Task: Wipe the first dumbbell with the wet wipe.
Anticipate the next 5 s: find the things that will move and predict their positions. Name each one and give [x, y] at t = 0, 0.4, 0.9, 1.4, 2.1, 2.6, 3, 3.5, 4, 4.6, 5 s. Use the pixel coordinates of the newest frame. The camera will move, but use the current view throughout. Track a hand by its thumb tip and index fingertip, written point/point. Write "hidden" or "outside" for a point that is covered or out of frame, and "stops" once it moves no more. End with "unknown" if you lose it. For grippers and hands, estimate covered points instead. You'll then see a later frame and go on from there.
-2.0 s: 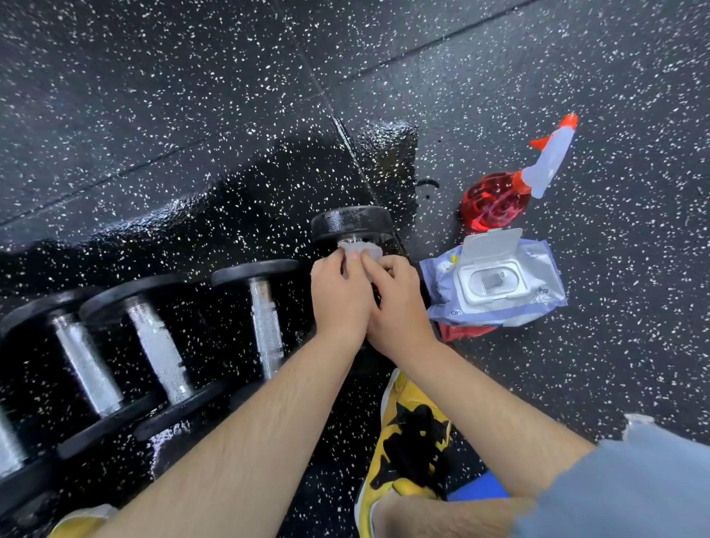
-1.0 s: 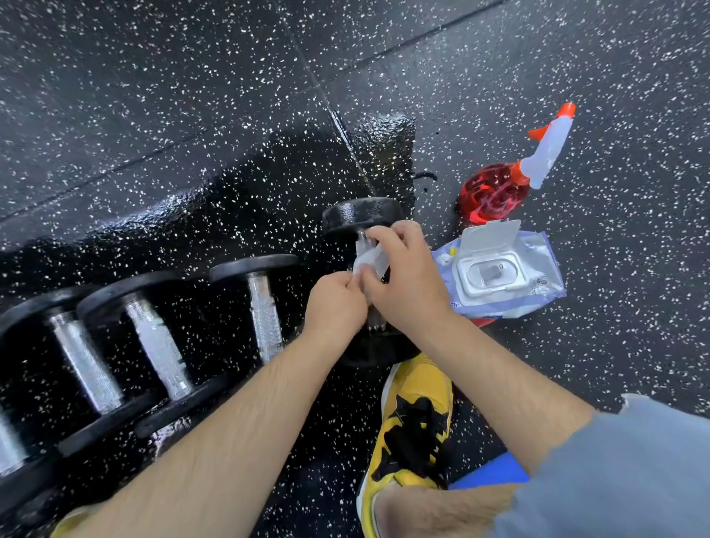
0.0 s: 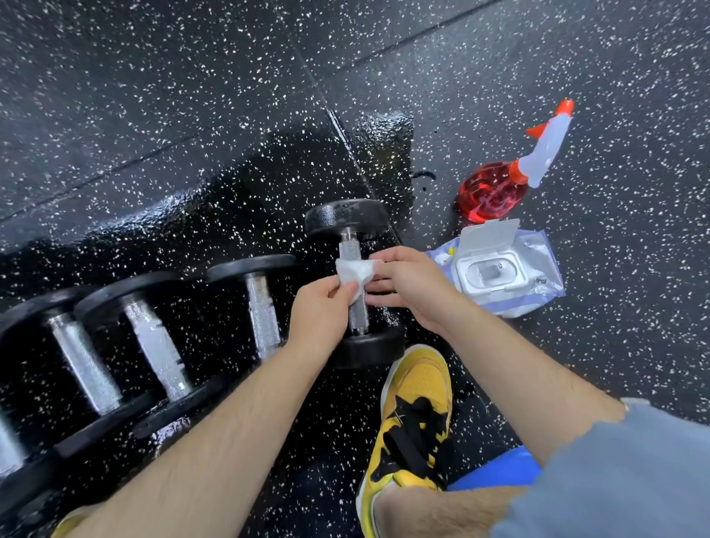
white wet wipe: [355, 273] [350, 272] [354, 277] [350, 271] [358, 283] [351, 275] [356, 277] [351, 268] [354, 278] [360, 300] [357, 285]
left hand: [352, 281]/[362, 290] [355, 276]/[342, 288] [352, 269]/[343, 279] [335, 289]/[347, 289] [342, 280]/[336, 266] [344, 278]/[348, 267] [348, 290]/[349, 284] [350, 281]/[352, 297] [346, 276]/[358, 286] [355, 292]/[347, 312] [350, 282]/[347, 306]
right hand: [374, 268]/[368, 265] [357, 260]/[358, 258] [369, 257]/[375, 283] [351, 274]/[354, 288] [368, 276]/[360, 279] [344, 256]/[374, 279] [353, 265]/[383, 286] [362, 268]/[377, 290] [357, 272]/[361, 281] [358, 289]/[375, 302] [359, 276]/[373, 289]

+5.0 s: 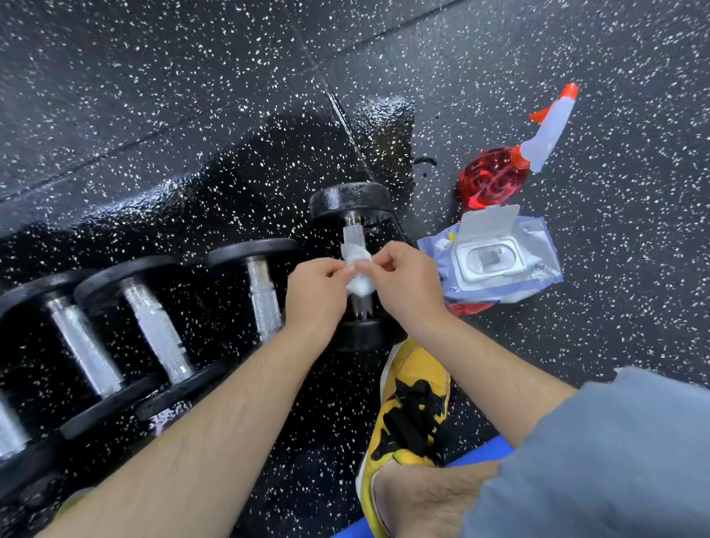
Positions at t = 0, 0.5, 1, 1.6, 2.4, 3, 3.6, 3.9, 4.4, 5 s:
white wet wipe: [358, 270] [355, 274] [364, 278] [364, 297] [368, 296] [343, 279] [359, 280] [348, 274] [356, 282] [358, 293]
black dumbbell with thick ends: [358, 267] [357, 269] [361, 267] [366, 267] [360, 266] [342, 266] stops
left hand: [351, 267]/[348, 290] [349, 268]/[349, 267] [361, 269]/[350, 291] [353, 284]/[357, 303] [371, 298]/[351, 290] [353, 283]/[345, 295] [339, 297]/[335, 277] [343, 298]/[334, 271] [350, 301]/[339, 276] [347, 291]/[336, 277]
right hand: [360, 261]/[374, 274] [355, 252]/[366, 276] [383, 247]/[372, 262] [385, 243]/[375, 259] [377, 250]/[367, 258] [373, 271]/[370, 278] [372, 292]/[356, 288] [363, 273]/[355, 281] [360, 286]/[358, 281] [369, 311]/[370, 309]

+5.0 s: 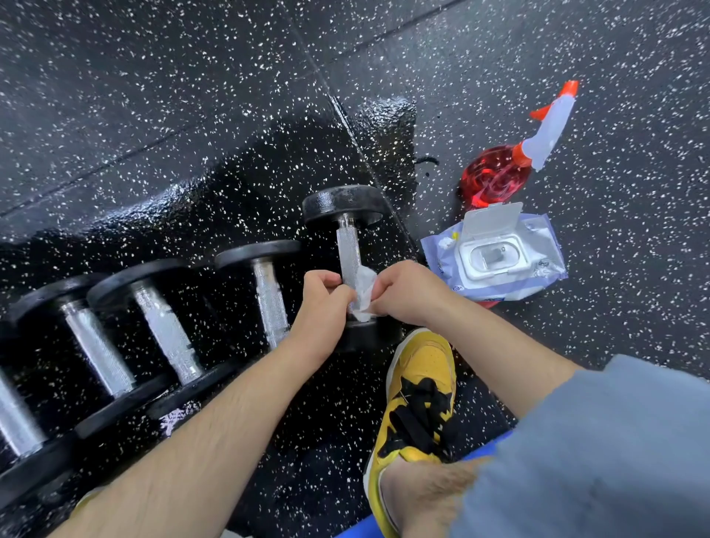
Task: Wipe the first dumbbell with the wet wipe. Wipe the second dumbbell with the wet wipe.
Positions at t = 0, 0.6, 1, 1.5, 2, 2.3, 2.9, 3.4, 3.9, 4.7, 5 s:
white wet wipe: [363, 293] [335, 292] [355, 291] [380, 298] [388, 295] [379, 275] [321, 261] [263, 317] [267, 299] [260, 275] [270, 274]
black dumbbell with thick ends: [352, 267] [355, 265] [370, 263] [386, 262] stops
left hand: [351, 291]/[341, 277] [343, 278]/[350, 286] [348, 304]/[358, 313] [372, 306]/[374, 324] [394, 303]/[386, 311] [379, 295]/[366, 279] [311, 263]/[318, 255] [245, 319]/[242, 312] [244, 302]/[239, 290] [249, 275]/[266, 290] [254, 278]/[270, 285]
right hand: [374, 310]/[375, 308] [341, 313]/[332, 311] [361, 308]/[361, 313] [387, 303]/[390, 307] [386, 303]/[402, 295] [381, 280]/[383, 254] [330, 231]/[345, 251] [309, 295]/[281, 315] [279, 291]/[278, 287] [270, 275]/[275, 302] [269, 277]/[273, 291]

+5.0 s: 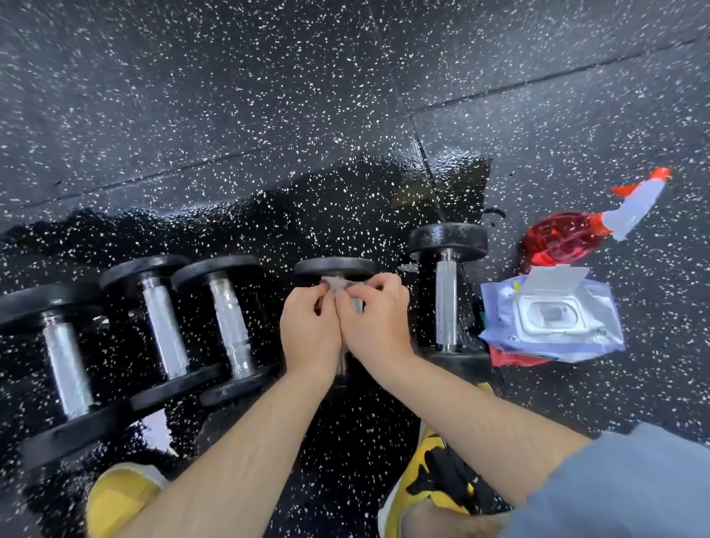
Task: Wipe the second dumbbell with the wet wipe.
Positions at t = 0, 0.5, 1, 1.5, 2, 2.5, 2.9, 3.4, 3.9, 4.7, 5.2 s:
white wet wipe: [341, 288] [338, 291] [334, 293] [325, 295] [316, 287] [323, 315] [330, 305] [328, 309] [326, 313] [329, 317] [318, 298]
left hand: [326, 289]/[338, 298] [326, 293]/[338, 282] [315, 309]/[327, 291] [309, 313]/[314, 296] [308, 313]/[318, 305] [297, 315]/[307, 308] [310, 312]/[319, 311] [309, 320]/[312, 327] [310, 318]/[318, 317] [308, 319]/[315, 300] [308, 317]/[306, 297]
right hand: [340, 290]/[338, 305] [345, 280]/[339, 307] [347, 281]/[342, 289] [338, 279]/[337, 293] [317, 318]/[315, 295] [333, 317]/[328, 295] [341, 300]/[336, 319] [322, 323]/[321, 324] [336, 311]/[320, 303] [348, 309]/[341, 315] [323, 312]/[318, 305]

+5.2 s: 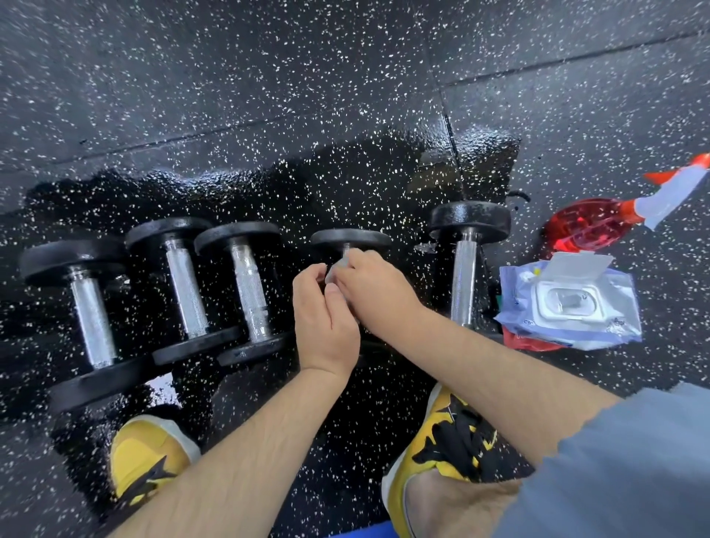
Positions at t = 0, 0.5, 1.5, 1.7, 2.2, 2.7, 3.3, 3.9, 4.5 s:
white wet wipe: [337, 270] [347, 288] [356, 292] [358, 284] [365, 273] [349, 250] [351, 246] [372, 266] [353, 272]
black dumbbell with thin ends: [347, 294] [348, 293] [351, 295] [352, 287] [357, 252] stops
left hand: [328, 286]/[326, 268] [324, 289]/[330, 283] [375, 359]/[356, 348] [376, 353]/[359, 341] [368, 320]/[368, 305] [368, 319]/[367, 304] [373, 317]/[366, 299] stops
right hand: [342, 284]/[337, 277] [348, 302]/[342, 299] [366, 282]/[366, 284] [368, 272]/[369, 275] [377, 263]/[376, 269] [359, 238]/[361, 251] [357, 240]/[354, 240] [383, 262]/[377, 266] [361, 276]/[362, 277]

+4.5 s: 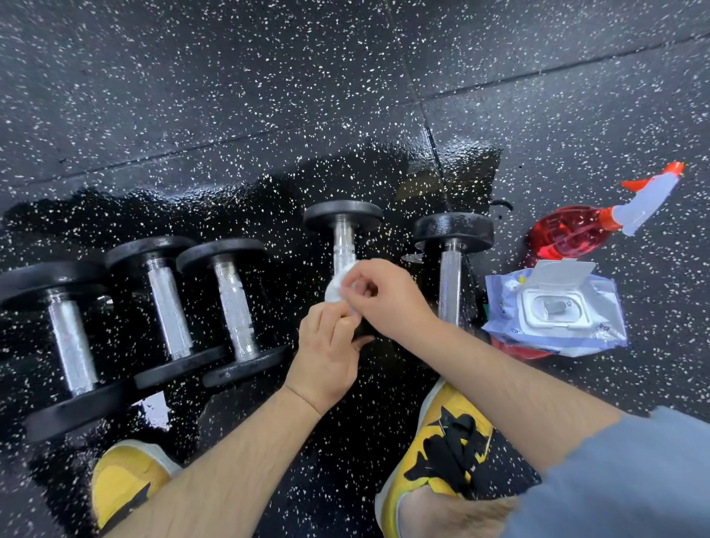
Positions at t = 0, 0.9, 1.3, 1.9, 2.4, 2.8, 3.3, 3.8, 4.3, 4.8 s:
white wet wipe: [338, 287] [338, 288] [337, 288] [351, 292] [350, 288] [345, 294] [344, 306] [340, 303] stops
left hand: [361, 330]/[356, 316] [364, 327]/[356, 312] [362, 328]/[356, 313] [363, 329]/[357, 315] [368, 335]/[360, 317] [372, 333]/[364, 324] [369, 335]/[334, 316] [371, 334]/[336, 318] [369, 335]/[332, 319] [364, 335]/[328, 318]
right hand: [347, 290]/[348, 292] [327, 281]/[342, 293] [335, 279]/[336, 284] [356, 280]/[364, 286] [358, 276]/[370, 287] [349, 300]/[374, 301] [349, 306]/[378, 308] [334, 308]/[376, 304] [336, 302]/[376, 304] [330, 310]/[372, 305]

